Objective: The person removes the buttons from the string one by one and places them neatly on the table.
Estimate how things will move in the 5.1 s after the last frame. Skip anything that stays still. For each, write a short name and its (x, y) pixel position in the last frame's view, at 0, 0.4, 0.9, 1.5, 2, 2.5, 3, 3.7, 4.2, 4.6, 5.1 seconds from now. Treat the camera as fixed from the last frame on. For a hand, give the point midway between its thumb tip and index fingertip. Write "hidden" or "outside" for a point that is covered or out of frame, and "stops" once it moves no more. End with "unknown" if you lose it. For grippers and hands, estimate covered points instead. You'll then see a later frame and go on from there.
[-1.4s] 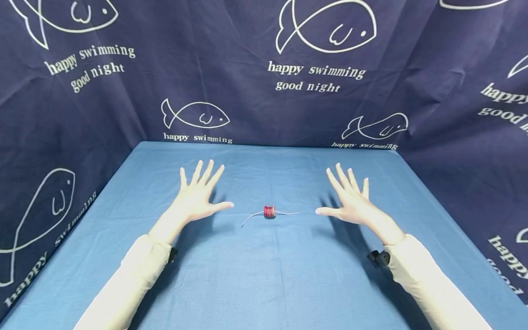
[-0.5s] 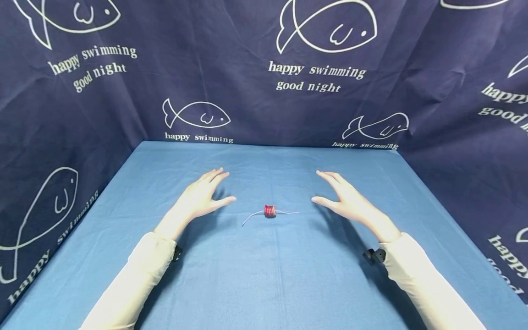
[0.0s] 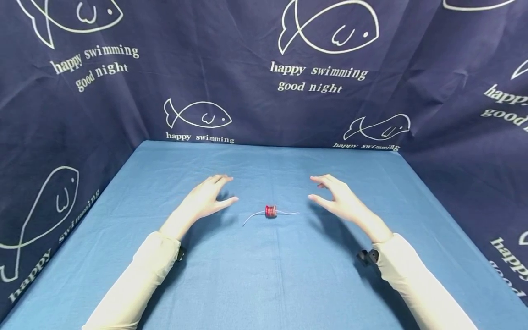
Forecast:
left hand: (240, 189) (242, 193) (248, 197) (253, 204) (254, 212) (256, 214) (258, 217) stops
right hand: (316, 189) (309, 190) (298, 194) (288, 198) (283, 203) (277, 205) (275, 207) (271, 211) stops

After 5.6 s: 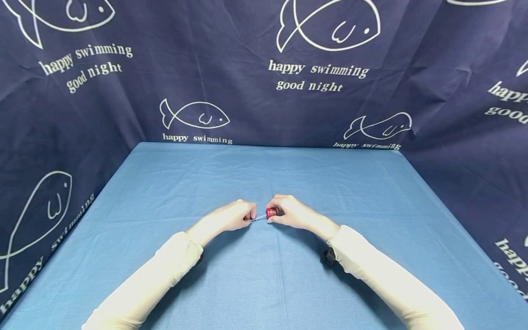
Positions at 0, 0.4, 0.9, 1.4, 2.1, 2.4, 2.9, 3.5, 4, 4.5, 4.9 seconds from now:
white string with stack of buttons: (272, 213) (273, 212) (273, 212) (275, 208) (279, 204) (281, 203) stops
red button: (267, 214) (268, 213) (269, 213) (271, 210) (275, 205) (276, 204) (277, 204) (278, 202) stops
left hand: (256, 220) (256, 220) (256, 219) (258, 215) (261, 210) (264, 207) (271, 202) (279, 200) stops
right hand: (272, 217) (272, 217) (274, 215) (275, 212) (279, 208) (281, 207) stops

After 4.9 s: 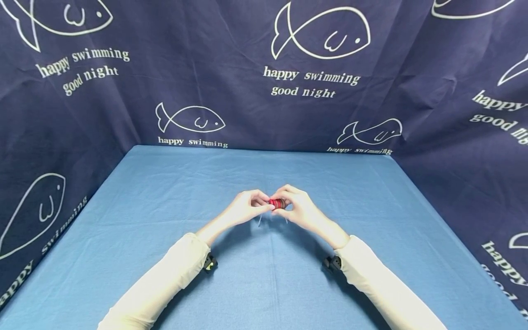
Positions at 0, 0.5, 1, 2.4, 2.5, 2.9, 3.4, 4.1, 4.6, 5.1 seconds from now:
white string with stack of buttons: (278, 204) (278, 204) (278, 203) (281, 203) (281, 203) (282, 202) (284, 204) (287, 205) stops
red button: (271, 203) (270, 203) (269, 202) (264, 201) (264, 201) (263, 200) (261, 201) stops
left hand: (276, 205) (275, 204) (274, 204) (270, 203) (271, 204) (269, 203) (267, 203) stops
right hand: (277, 208) (276, 207) (276, 205) (280, 205) (280, 205) (281, 205) (282, 206) (286, 207) stops

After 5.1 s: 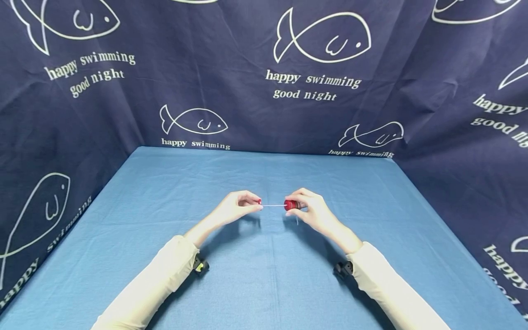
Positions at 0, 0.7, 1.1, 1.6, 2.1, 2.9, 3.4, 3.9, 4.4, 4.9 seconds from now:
red button: (259, 203) (258, 203) (256, 202) (255, 202) (252, 202) (251, 204) (249, 205) (247, 204) (246, 207) (244, 210)
left hand: (266, 205) (264, 205) (263, 204) (261, 204) (259, 203) (258, 207) (256, 207) (253, 207) (252, 210) (250, 213)

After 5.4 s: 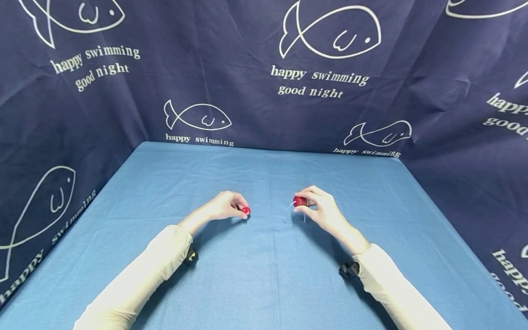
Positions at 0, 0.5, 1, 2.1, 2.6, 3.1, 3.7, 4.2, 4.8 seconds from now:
left hand: (251, 214) (249, 215) (248, 216) (249, 214) (257, 212) (264, 209) (274, 205) (277, 205) (282, 202)
right hand: (300, 204) (300, 203) (300, 203) (300, 204) (299, 203) (298, 204) (296, 204) (293, 204) (289, 204)

